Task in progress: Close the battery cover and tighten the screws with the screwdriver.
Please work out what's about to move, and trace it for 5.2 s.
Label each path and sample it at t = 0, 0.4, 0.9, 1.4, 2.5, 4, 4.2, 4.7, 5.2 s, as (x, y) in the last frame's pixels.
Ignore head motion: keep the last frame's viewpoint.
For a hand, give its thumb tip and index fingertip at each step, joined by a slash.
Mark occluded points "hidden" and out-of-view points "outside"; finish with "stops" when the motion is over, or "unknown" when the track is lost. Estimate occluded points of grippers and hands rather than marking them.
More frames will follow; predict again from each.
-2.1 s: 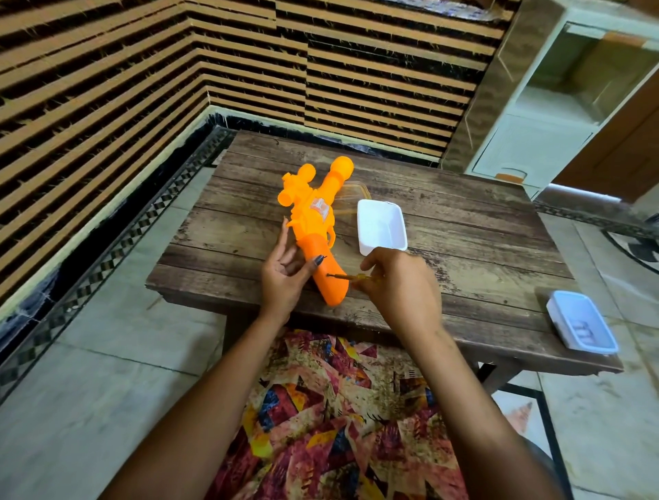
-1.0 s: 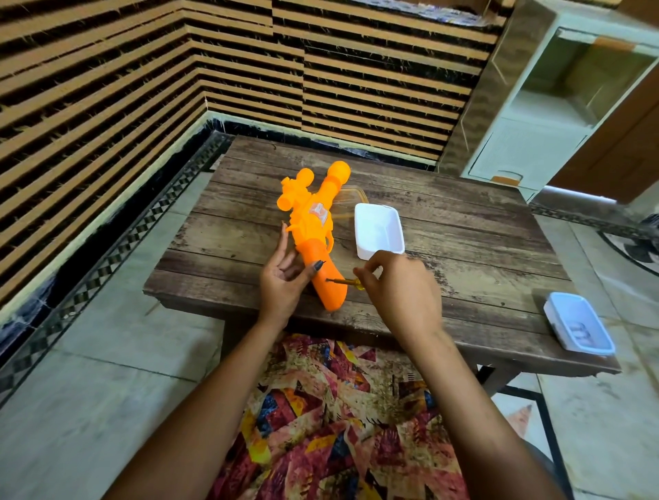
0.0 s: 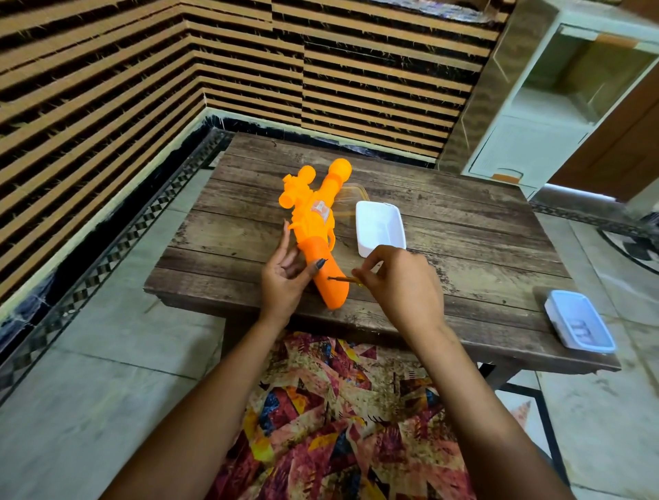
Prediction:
orange toy gun: (314, 221) (315, 221) (315, 222) (330, 216) (324, 218) stops
left hand: (316, 266)/(278, 225) (317, 266)/(278, 223) (317, 265)/(282, 228) (317, 249)/(299, 223) (314, 252)/(319, 238) (312, 254)/(313, 240) (312, 254)/(315, 240) (311, 256)/(311, 241) (313, 252)/(310, 244)
right hand: (354, 268)/(363, 265) (350, 268)/(360, 270) (353, 267)/(361, 273) (357, 300)/(368, 282) (353, 276)/(360, 282) (352, 287)/(360, 279) (347, 280)/(358, 277) (342, 303)/(357, 271) (348, 296)/(357, 273)

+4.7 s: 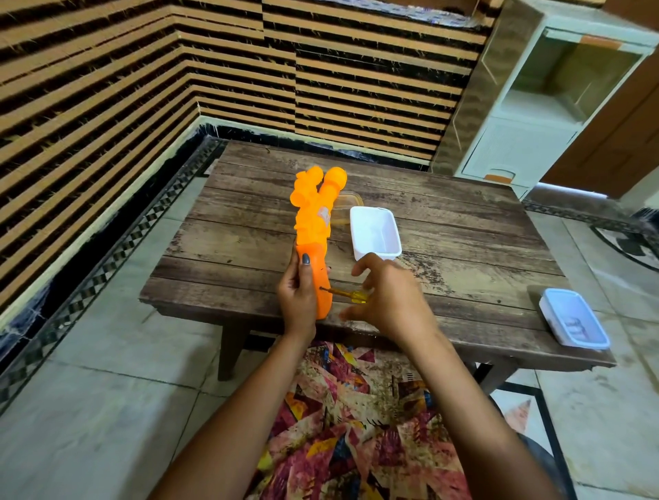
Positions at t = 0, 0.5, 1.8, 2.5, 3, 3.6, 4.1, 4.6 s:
right hand: (337, 307)/(352, 275) (343, 300)/(351, 278) (335, 309)/(347, 288) (346, 283)/(350, 289) (342, 280)/(350, 285) (339, 304)/(347, 278) (343, 295)/(348, 274) (339, 282)/(348, 275)

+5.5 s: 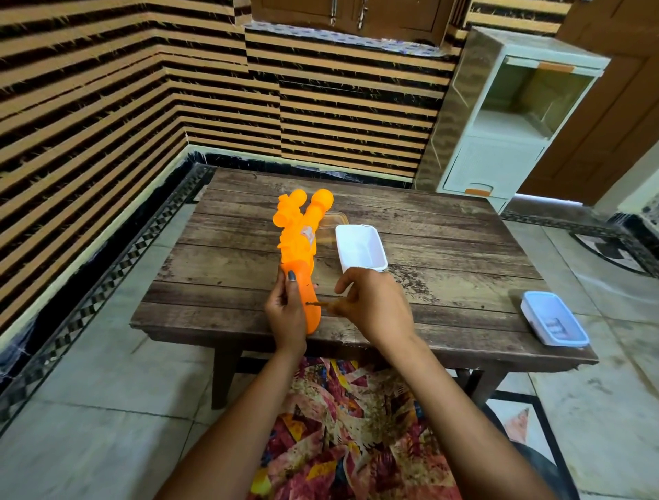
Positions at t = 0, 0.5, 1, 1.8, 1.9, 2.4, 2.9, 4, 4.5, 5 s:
right hand: (328, 306)/(336, 290) (328, 302)/(336, 290) (330, 313)/(334, 289) (329, 292)/(332, 290) (328, 290)/(332, 289) (326, 300)/(335, 288) (330, 309)/(333, 289) (325, 306)/(334, 293) (330, 321)/(336, 298) (324, 319)/(336, 298)

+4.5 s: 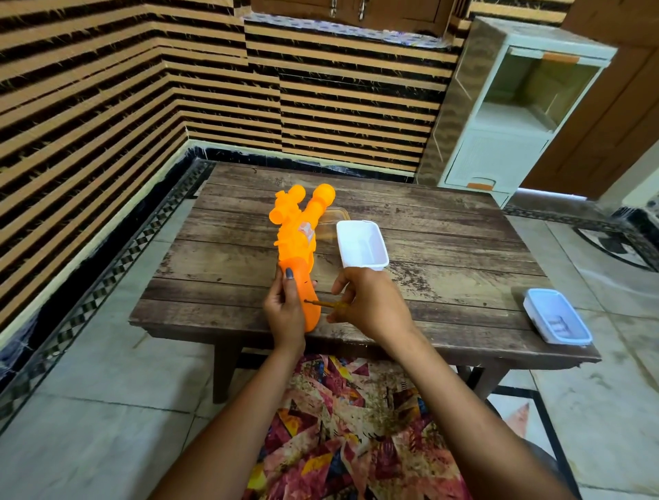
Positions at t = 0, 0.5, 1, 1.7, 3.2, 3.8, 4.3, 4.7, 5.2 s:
right hand: (329, 316)/(334, 293) (323, 314)/(335, 293) (330, 287)/(335, 294) (329, 316)/(334, 288) (322, 293)/(323, 283) (323, 296)/(338, 298) (327, 289)/(341, 302) (324, 298)/(332, 286) (325, 297)/(334, 284)

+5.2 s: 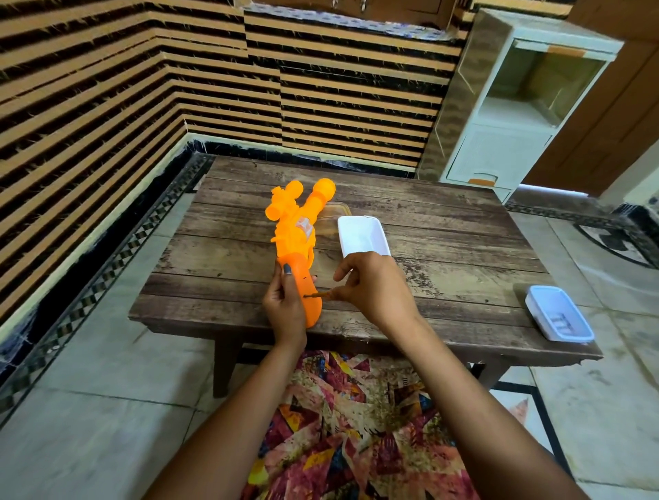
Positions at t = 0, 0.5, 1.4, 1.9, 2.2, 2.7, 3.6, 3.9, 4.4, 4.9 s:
orange toy gun: (295, 236) (295, 236) (295, 236) (296, 236) (296, 236) (295, 236) (291, 235) (283, 236) (286, 236) (266, 239)
yellow screwdriver: (328, 295) (331, 297) (332, 301) (326, 298) (329, 299) (324, 300) (362, 296) (430, 279) (433, 292) (433, 292)
left hand: (288, 266)/(295, 262) (286, 272)/(294, 264) (284, 271)/(292, 267) (286, 270)/(292, 266) (287, 267)/(291, 264) (286, 269)/(293, 265) (280, 270)/(283, 261) (275, 269)/(286, 266) (280, 264)/(285, 258) (268, 271)/(273, 263)
right hand: (327, 293)/(336, 280) (327, 302)/(333, 283) (316, 308)/(330, 290) (327, 285)/(331, 290) (328, 313)/(330, 290) (321, 305)/(330, 294) (362, 285)/(359, 291) (437, 291)/(436, 275) (363, 285)/(366, 271) (293, 310)/(290, 271)

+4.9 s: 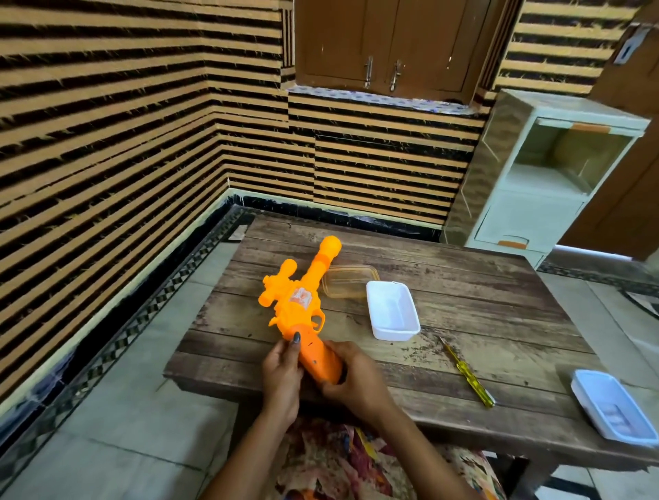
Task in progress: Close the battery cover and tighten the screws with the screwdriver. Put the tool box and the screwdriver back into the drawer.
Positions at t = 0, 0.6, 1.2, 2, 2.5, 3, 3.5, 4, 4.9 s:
orange toy gun: (299, 304) (261, 302) stops
white plastic box: (392, 310) (392, 310) (392, 309) (383, 330) (378, 338) (382, 341) (380, 343) (386, 352) (395, 332)
clear yellowish lid: (349, 281) (349, 281) (349, 281) (356, 285) (356, 274) (384, 335) (379, 339) (385, 349) (394, 330)
left hand: (298, 337)/(304, 330) (266, 339)/(250, 334) (316, 308)/(314, 289) (340, 299)/(348, 278) (337, 274)/(340, 263) (365, 303)/(378, 308) (369, 317)/(355, 307) (369, 311)/(368, 321) (381, 315)/(368, 313)
right hand: (321, 382)/(320, 339) (290, 367)/(289, 326) (361, 331)/(398, 309) (388, 362)/(414, 310) (383, 370)/(417, 307) (418, 338)/(427, 318) (409, 336)/(403, 328) (411, 334)/(398, 334) (424, 332)/(420, 336)

